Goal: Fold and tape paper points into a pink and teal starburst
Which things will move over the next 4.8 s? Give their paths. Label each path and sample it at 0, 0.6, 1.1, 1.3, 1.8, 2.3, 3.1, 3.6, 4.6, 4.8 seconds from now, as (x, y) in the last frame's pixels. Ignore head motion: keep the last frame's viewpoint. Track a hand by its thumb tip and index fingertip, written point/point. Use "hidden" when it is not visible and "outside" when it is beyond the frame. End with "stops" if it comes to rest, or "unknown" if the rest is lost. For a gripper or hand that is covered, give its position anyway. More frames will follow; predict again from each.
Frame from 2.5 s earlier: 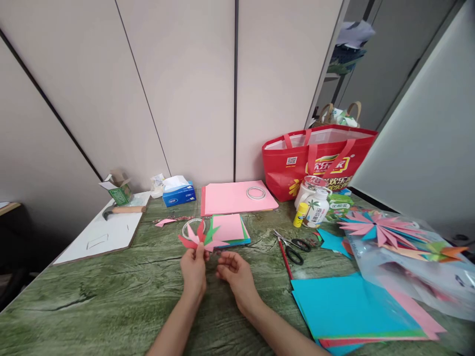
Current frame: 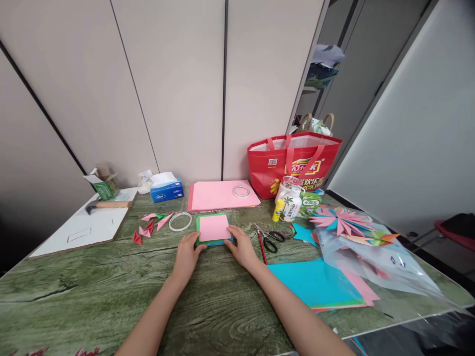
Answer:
small pink paper square: (215, 228) (215, 230) (215, 228) (217, 226) (207, 231) (206, 239) (209, 245) (213, 244) (231, 266) (230, 267)
left hand: (204, 244)/(204, 235) (203, 241)/(207, 240) (200, 240)/(202, 231) (210, 245)/(213, 243) (215, 245)/(213, 231) (209, 241)/(203, 233) (212, 243)/(209, 237) (213, 245)/(206, 235) (225, 260)/(218, 251) (225, 262)/(217, 251)
right hand: (228, 242)/(225, 229) (228, 240)/(223, 234) (229, 238)/(226, 239) (232, 233)/(228, 235) (227, 240)/(222, 239) (222, 243)/(220, 237) (216, 251)/(215, 252) (221, 248)/(216, 242) (238, 269)/(229, 253) (237, 269)/(229, 254)

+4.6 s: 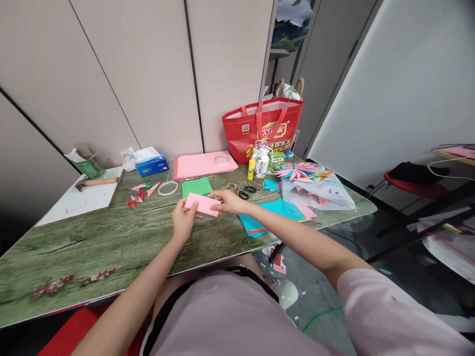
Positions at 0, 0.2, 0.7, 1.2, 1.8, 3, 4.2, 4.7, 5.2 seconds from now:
small pink paper square: (203, 205) (203, 206) (196, 202) (198, 203) (198, 203) (201, 203) (202, 206) (182, 197) (185, 195)
small white tape strip: hidden hidden hidden (283, 231) (283, 232) (285, 234) hidden (201, 187) (222, 245)
left hand: (199, 203)/(194, 200) (200, 205)/(195, 201) (191, 202)/(186, 199) (191, 202)/(187, 200) (192, 202)/(189, 201) (196, 201)/(192, 199) (195, 206)/(191, 203) (176, 196)/(173, 196) (181, 196)/(179, 196)
right hand: (211, 210)/(204, 201) (211, 211)/(205, 203) (228, 206)/(222, 204) (295, 230)/(273, 228) (281, 228)/(279, 224) (281, 227)/(282, 222) (219, 205)/(219, 213) (195, 189)/(194, 186) (194, 195)/(198, 188)

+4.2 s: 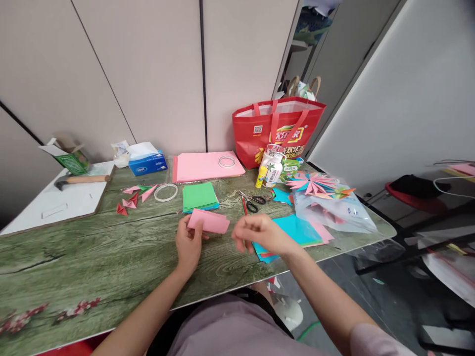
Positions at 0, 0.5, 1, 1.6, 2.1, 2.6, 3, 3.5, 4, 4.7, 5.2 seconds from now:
small pink paper square: (209, 222) (184, 208) (189, 206) (189, 205) (193, 211) (195, 213) (196, 211) stops
small white tape strip: hidden (208, 197) (233, 272) (277, 297) hidden hidden hidden hidden hidden hidden hidden
left hand: (201, 222)/(196, 216) (178, 208)/(173, 205) (184, 208)/(181, 206) (182, 205)/(182, 205) (187, 209)/(185, 208) (187, 209)/(187, 207) (187, 208)/(182, 199) (187, 209)/(182, 199) (190, 214)/(194, 211) stops
right hand: (237, 232)/(235, 242) (202, 201)/(200, 196) (200, 208)/(203, 197) (261, 291)/(251, 307) (197, 214)/(196, 207) (200, 212)/(199, 208) (201, 209)/(200, 206) stops

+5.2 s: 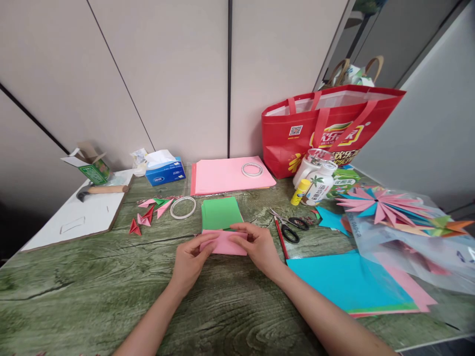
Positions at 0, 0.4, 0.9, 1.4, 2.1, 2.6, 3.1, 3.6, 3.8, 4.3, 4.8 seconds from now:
small pink paper square: (225, 242) (225, 242) (225, 242) (223, 239) (223, 239) (219, 236) (219, 237) (219, 237) (219, 238) (220, 237) (217, 234)
right hand: (230, 238)/(230, 231) (231, 238)/(230, 235) (231, 238)/(229, 236) (227, 249)/(233, 219) (225, 248)/(229, 238) (229, 247)/(229, 236) (232, 239)/(236, 232) (232, 237)/(242, 236) (229, 245)/(226, 239) (233, 248)/(229, 237) (240, 246)/(229, 234)

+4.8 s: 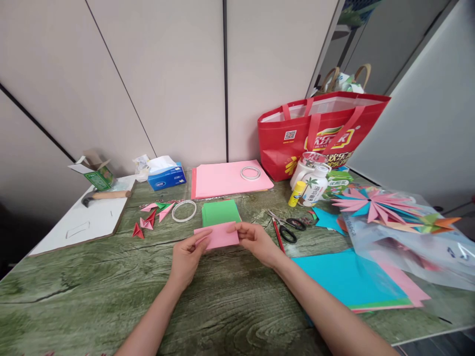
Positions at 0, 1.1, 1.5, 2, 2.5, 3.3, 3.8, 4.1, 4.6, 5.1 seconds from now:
small pink paper square: (217, 235) (219, 242) (220, 240) (225, 235) (224, 237) (216, 246) (221, 241) (213, 233) (225, 238) (224, 243)
left hand: (211, 240)/(212, 232) (227, 251)/(216, 236) (220, 248)/(213, 236) (211, 243)/(213, 235) (212, 239)/(215, 238) (219, 247)/(216, 232) (214, 243)/(215, 234) (210, 240)/(210, 233) (224, 253)/(223, 238) (220, 247)/(222, 242)
right hand: (239, 246)/(228, 234) (230, 247)/(222, 237) (232, 245)/(224, 235) (238, 239)/(229, 227) (235, 236)/(230, 222) (220, 259)/(226, 252) (234, 235)/(238, 232) (235, 237)/(232, 232) (231, 239)/(234, 220) (229, 243)/(229, 232)

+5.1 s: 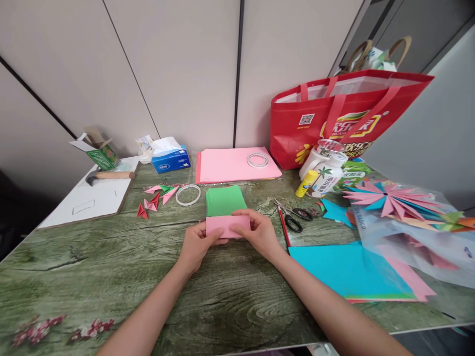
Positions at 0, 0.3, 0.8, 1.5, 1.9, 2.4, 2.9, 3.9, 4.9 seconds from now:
left hand: (224, 232)/(225, 226) (221, 229)/(221, 217) (222, 229)/(217, 212) (220, 230)/(223, 221) (219, 230)/(223, 220) (220, 230)/(221, 219) (219, 229)/(219, 219) (224, 233)/(228, 225) (228, 235)/(227, 233)
right hand: (233, 228)/(232, 217) (233, 227)/(232, 217) (233, 227)/(232, 217) (233, 227)/(232, 216) (233, 227)/(232, 217) (234, 225)/(235, 216) (236, 224)/(240, 220) (234, 228)/(233, 228) (234, 224)/(234, 228)

